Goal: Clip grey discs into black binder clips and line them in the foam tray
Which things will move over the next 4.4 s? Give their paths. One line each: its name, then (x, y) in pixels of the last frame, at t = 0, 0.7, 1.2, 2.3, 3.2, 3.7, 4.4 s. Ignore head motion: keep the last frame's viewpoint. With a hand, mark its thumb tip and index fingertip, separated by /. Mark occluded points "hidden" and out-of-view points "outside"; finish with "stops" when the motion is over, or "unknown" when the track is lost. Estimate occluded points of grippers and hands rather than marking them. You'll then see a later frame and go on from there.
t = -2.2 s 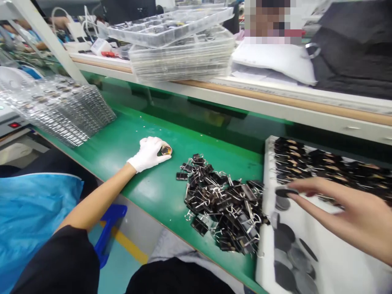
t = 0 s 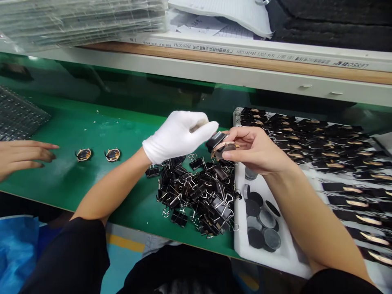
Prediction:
rose-gold watch case: (223, 149) (230, 147) (240, 118) (240, 119) (223, 134) (225, 133) (239, 136)
grey disc: (225, 149) (233, 147) (240, 122) (245, 118) (224, 136) (226, 135) (242, 141)
black binder clip: (214, 140) (219, 139) (223, 124) (239, 131) (217, 150) (219, 148) (253, 144)
black binder clip: hidden hidden hidden hidden (212, 130) (213, 129) (227, 133)
left hand: (217, 125)/(197, 140) (215, 143)/(186, 144) (219, 125)/(198, 145) (180, 154)/(169, 152) (213, 137)/(189, 141) (218, 134)/(189, 141) (223, 139)/(197, 145)
right hand: (219, 159)/(225, 149) (225, 154)/(230, 146) (235, 120)/(234, 118) (239, 114)/(233, 119) (216, 140)/(213, 138) (218, 137)/(217, 135) (227, 155)/(233, 147)

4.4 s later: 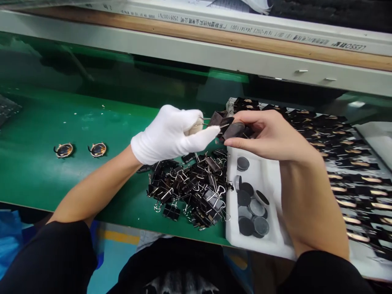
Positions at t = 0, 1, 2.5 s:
rose-gold watch case: (232, 126) (236, 125) (224, 129)
grey disc: (234, 131) (237, 129) (223, 134)
black binder clip: (245, 133) (252, 128) (238, 134)
black binder clip: (218, 122) (222, 125) (212, 131)
left hand: (215, 129)/(187, 136) (220, 120)/(207, 140) (216, 119)/(205, 132)
right hand: (219, 146)/(225, 138) (230, 124)/(226, 127) (217, 143)/(222, 142)

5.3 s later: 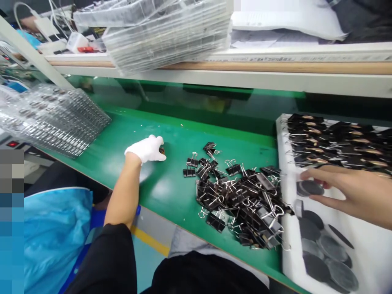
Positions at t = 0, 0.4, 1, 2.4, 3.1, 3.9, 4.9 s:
rose-gold watch case: (161, 149) (187, 146) (311, 126) (312, 126) (335, 137) (370, 110) outside
grey disc: (312, 187) (272, 157) (269, 131) (284, 127) (287, 139) (313, 114) (322, 109)
black binder clip: hidden hidden hidden hidden (277, 123) (278, 120) (325, 129)
left hand: (165, 157)/(162, 144) (184, 150)/(181, 144) (251, 140)/(269, 118) (241, 165)/(224, 164) (281, 127)/(243, 140) (280, 124)/(247, 140) (227, 152)/(221, 144)
right hand: (303, 188)/(296, 184) (279, 166)/(277, 165) (272, 142)/(271, 122) (276, 137)/(285, 124) (298, 148)/(291, 131) (318, 119)/(317, 108) (337, 100)/(304, 107)

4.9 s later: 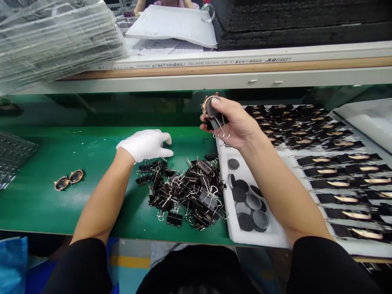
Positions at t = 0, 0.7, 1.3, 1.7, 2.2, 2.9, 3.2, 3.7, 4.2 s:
rose-gold watch case: (210, 106) (200, 126) (202, 130) (208, 134) (208, 131) (202, 129) (226, 143) (296, 154) (290, 155)
grey disc: (213, 106) (201, 127) (202, 132) (209, 136) (210, 134) (201, 134) (225, 147) (296, 158) (290, 157)
black binder clip: (216, 121) (204, 138) (206, 141) (212, 137) (219, 132) (215, 132) (242, 145) (316, 156) (304, 158)
black binder clip: hidden (185, 124) (192, 136) (197, 136) (198, 134) (189, 133) (212, 145) (278, 154) (276, 156)
left hand: (172, 152)/(169, 146) (177, 115)/(172, 128) (193, 134)/(170, 145) (194, 139)/(170, 149) (195, 131)/(182, 144) (192, 131)/(180, 145) (213, 153)/(207, 153) (207, 150)/(209, 141) (206, 153)/(208, 146)
right hand: (208, 100)/(203, 106) (198, 125)/(195, 131) (196, 134)/(195, 135) (204, 145)/(200, 139) (201, 142)/(201, 138) (197, 144)/(200, 139) (227, 160)/(223, 152) (294, 161)/(288, 152) (280, 158)/(278, 154)

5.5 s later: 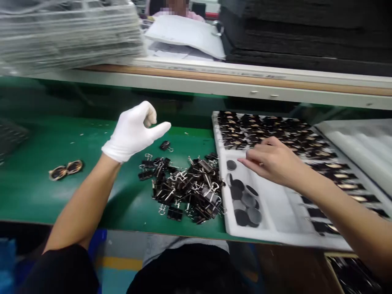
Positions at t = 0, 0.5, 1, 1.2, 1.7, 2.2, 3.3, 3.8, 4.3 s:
rose-gold watch case: (75, 167) (75, 167) (90, 167) (126, 155) (180, 140) (189, 135) (184, 137) (189, 135) (183, 133)
grey disc: (232, 164) (216, 163) (191, 160) (174, 156) (182, 140) (190, 134) (185, 140) (190, 138) (183, 136)
black binder clip: (165, 145) (165, 145) (165, 145) (165, 145) hidden hidden (183, 128) (190, 124) (178, 122)
left hand: (163, 125)/(150, 128) (75, 173)/(57, 159) (105, 168)/(95, 161) (140, 160)/(126, 147) (189, 146)/(183, 132) (180, 138)/(165, 143) (174, 100)/(178, 119) (184, 95)/(184, 119) (175, 92)/(180, 110)

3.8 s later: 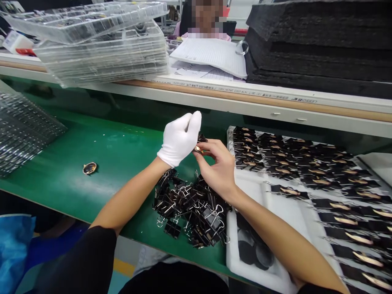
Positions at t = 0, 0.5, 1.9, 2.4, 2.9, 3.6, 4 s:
rose-gold watch case: (199, 149) (193, 147) (212, 147) (203, 148) (207, 141) (200, 159) (197, 167)
grey disc: (200, 153) (193, 150) (214, 147) (204, 149) (208, 143) (201, 160) (197, 169)
black binder clip: (202, 139) (190, 135) (204, 145) (195, 155) (202, 150) (206, 170) hidden
black binder clip: hidden hidden hidden hidden hidden (178, 150) (190, 161)
left hand: (199, 110)/(197, 133) (190, 106)/(194, 123) (208, 154)/(189, 157) (195, 164)/(177, 168) (182, 148)/(176, 161) (178, 142)/(167, 154) (188, 157)/(177, 165)
right hand: (198, 151)/(193, 147) (191, 152)/(195, 147) (210, 148)/(210, 141) (200, 150)/(202, 145) (205, 142)/(204, 138) (193, 156)/(193, 160) (190, 173)/(187, 173)

